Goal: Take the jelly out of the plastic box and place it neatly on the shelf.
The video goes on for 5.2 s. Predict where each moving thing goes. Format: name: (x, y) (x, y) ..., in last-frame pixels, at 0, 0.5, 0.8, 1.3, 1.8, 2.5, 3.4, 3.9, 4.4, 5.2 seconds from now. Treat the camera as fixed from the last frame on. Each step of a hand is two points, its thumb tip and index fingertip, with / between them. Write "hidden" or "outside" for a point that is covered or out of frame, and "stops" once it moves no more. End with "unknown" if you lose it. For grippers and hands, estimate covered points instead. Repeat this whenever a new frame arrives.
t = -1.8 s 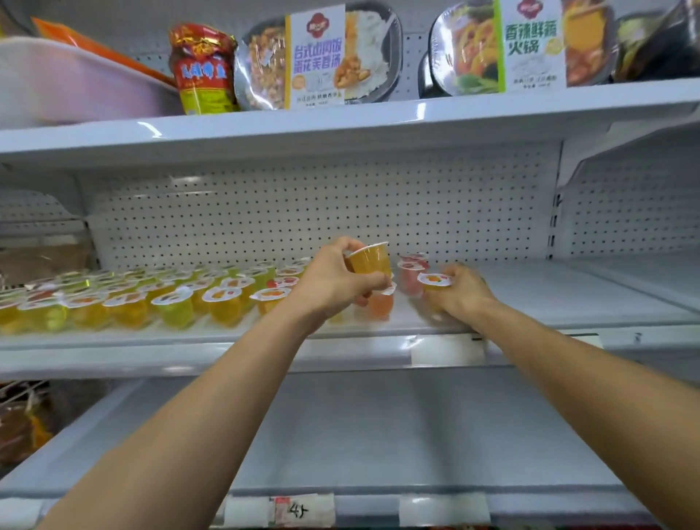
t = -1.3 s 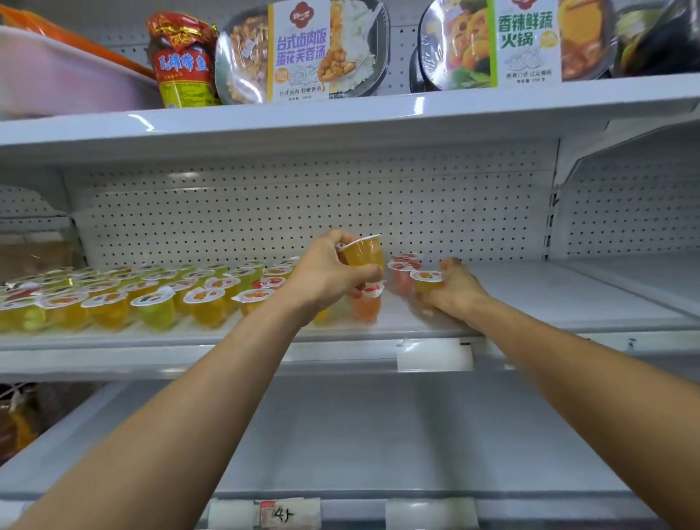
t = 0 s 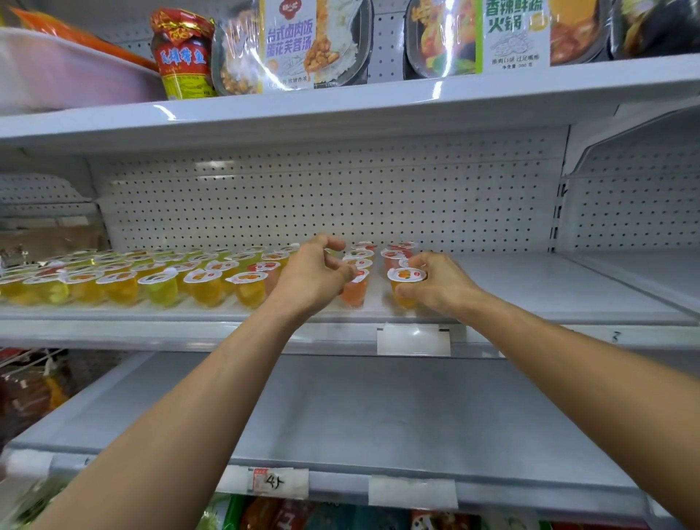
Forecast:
orange jelly cup: hidden hidden hidden hidden hidden hidden outside outside (51, 515) (435, 392)
yellow-green jelly cup: hidden hidden hidden hidden hidden hidden hidden outside outside (361, 390)
left hand: (354, 265)/(346, 245) (356, 270)/(346, 252) (353, 302)/(344, 286) (174, 410)/(165, 382) outside outside outside outside outside (381, 388)/(353, 353)
right hand: (396, 292)/(403, 272) (395, 289)/(411, 262) (411, 289)/(420, 257) (218, 380)/(202, 338) outside outside outside outside outside/(27, 504) (426, 399)/(430, 362)

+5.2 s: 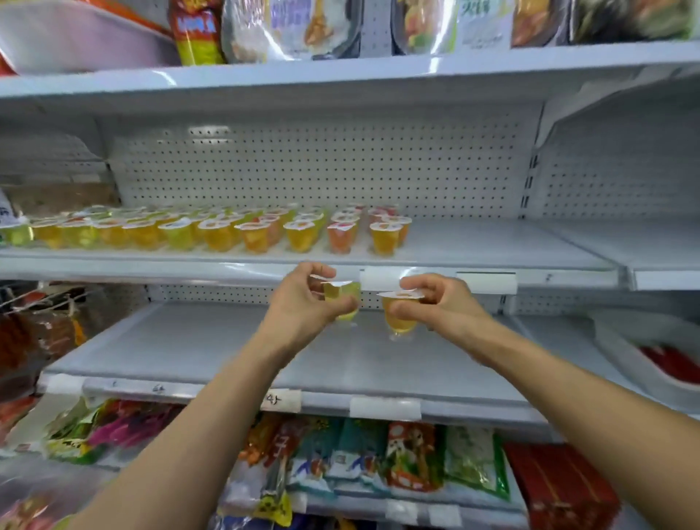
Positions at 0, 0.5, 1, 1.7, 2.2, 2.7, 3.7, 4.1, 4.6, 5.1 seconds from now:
orange jelly cup: (400, 310) (436, 225) (430, 221) (422, 213) (423, 207) (423, 207) (423, 207) (423, 207) hidden hidden
yellow-green jelly cup: (341, 297) (379, 200) (380, 187) (383, 186) (409, 188) (423, 202) (421, 221) stops
left hand: (357, 298)/(337, 276) (389, 206)/(384, 197) (389, 190)/(377, 176) (392, 186)/(379, 172) (423, 193)/(401, 160) (410, 189)/(402, 174) (391, 194)/(388, 187) (372, 229)/(365, 204) (246, 363)/(237, 324) outside
right hand: (390, 307)/(396, 286) (423, 228)/(438, 214) (420, 220)/(431, 220) (412, 214)/(422, 211) (407, 175)/(406, 179) (415, 195)/(421, 187) (423, 210)/(435, 193) (427, 229)/(426, 202) (284, 344)/(277, 309) (48, 416)/(52, 394)

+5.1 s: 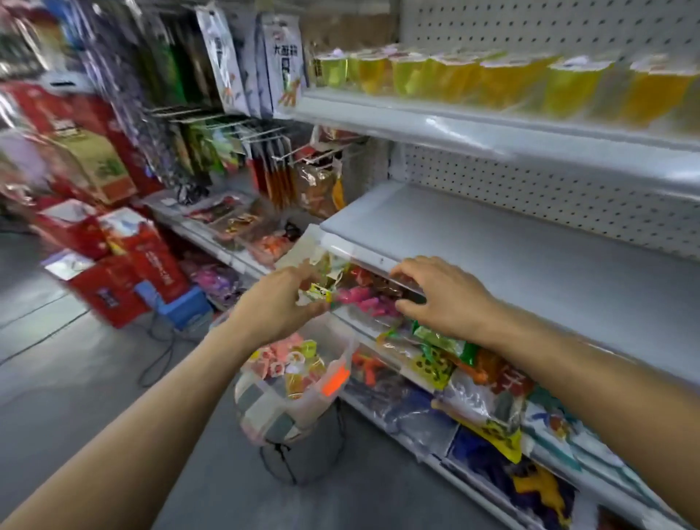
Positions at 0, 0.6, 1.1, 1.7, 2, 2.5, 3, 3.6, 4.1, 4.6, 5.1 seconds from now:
orange jelly cup: hidden hidden hidden (314, 362) (312, 339) (352, 298) (601, 323) hidden hidden outside hidden
orange jelly cup: hidden hidden hidden (296, 372) (288, 343) (316, 291) (498, 286) outside hidden outside hidden
left hand: (328, 302)/(320, 281) (279, 338)/(275, 338) (303, 375)/(295, 372) (298, 368)/(290, 366) (297, 347)/(289, 341) (326, 304)/(320, 286) (507, 306)/(488, 264) outside outside outside unknown
right hand: (393, 299)/(389, 273) (301, 334)/(304, 329) (310, 369)/(307, 357) (309, 366)/(313, 355) (304, 346)/(316, 336) (340, 308)/(353, 291) (562, 306)/(564, 284) outside outside outside outside

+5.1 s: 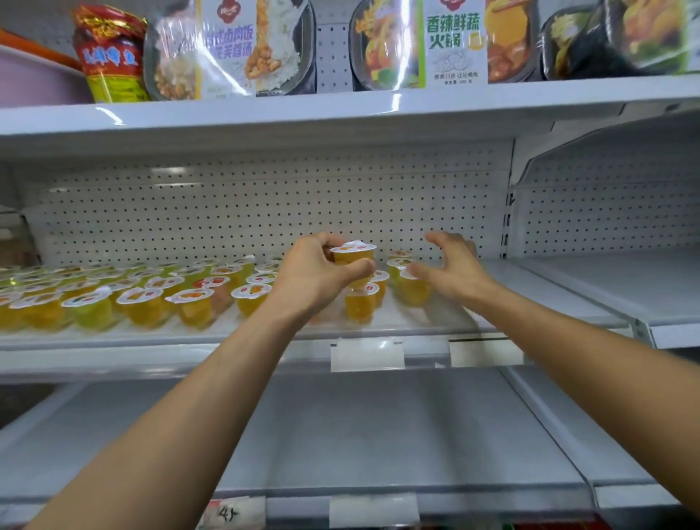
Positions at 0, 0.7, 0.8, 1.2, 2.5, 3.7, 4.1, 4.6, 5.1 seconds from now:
orange jelly cup: (353, 260) (397, 272) (407, 272) (414, 298) stops
left hand: (378, 263)/(357, 250) (428, 287)/(383, 239) (409, 282)/(379, 242) (372, 271)/(357, 252) (137, 404)/(119, 380) outside outside outside outside
right hand: (407, 264)/(424, 233) (389, 269)/(396, 264) (392, 270)/(402, 260) (399, 296)/(411, 274) (218, 360)/(206, 318) outside outside outside outside

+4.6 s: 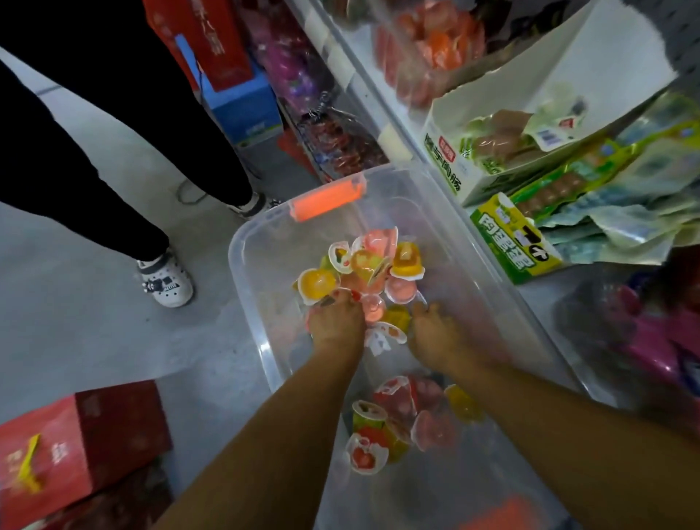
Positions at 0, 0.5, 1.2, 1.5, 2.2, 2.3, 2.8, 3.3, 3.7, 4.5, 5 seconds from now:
green jelly cup: (417, 311) (416, 350) outside hidden hidden hidden hidden hidden hidden hidden hidden
left hand: (350, 318)/(349, 304) (359, 375)/(359, 352) (437, 472)/(434, 483) unknown
right hand: (413, 336)/(413, 308) (408, 358)/(418, 333) outside/(589, 486) unknown

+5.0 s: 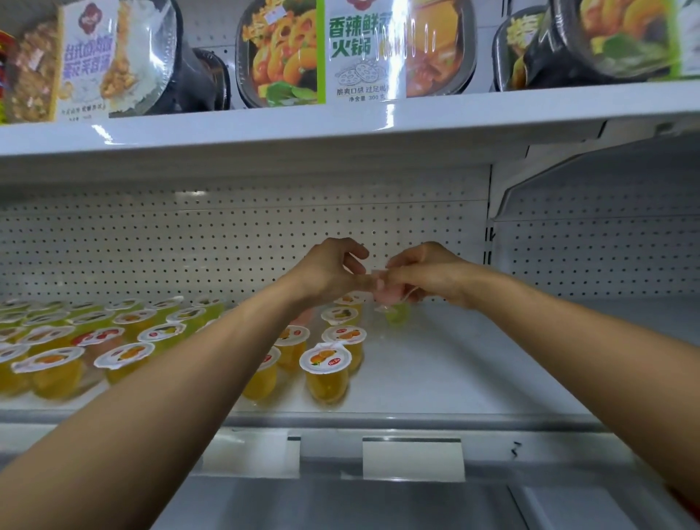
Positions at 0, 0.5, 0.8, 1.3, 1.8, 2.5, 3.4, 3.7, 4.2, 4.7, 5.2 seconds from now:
pink jelly cup: (388, 287) (392, 327) (389, 327) (386, 335) (386, 335) hidden hidden hidden hidden hidden hidden
left hand: (387, 284)/(369, 255) (357, 290)/(348, 277) (352, 295)/(345, 282) (308, 321)/(304, 285) outside outside outside outside outside outside outside
right hand: (379, 280)/(385, 282) (382, 334)/(388, 313) (379, 331)/(393, 306) (375, 340)/(382, 296) outside/(219, 495) outside outside outside outside outside outside

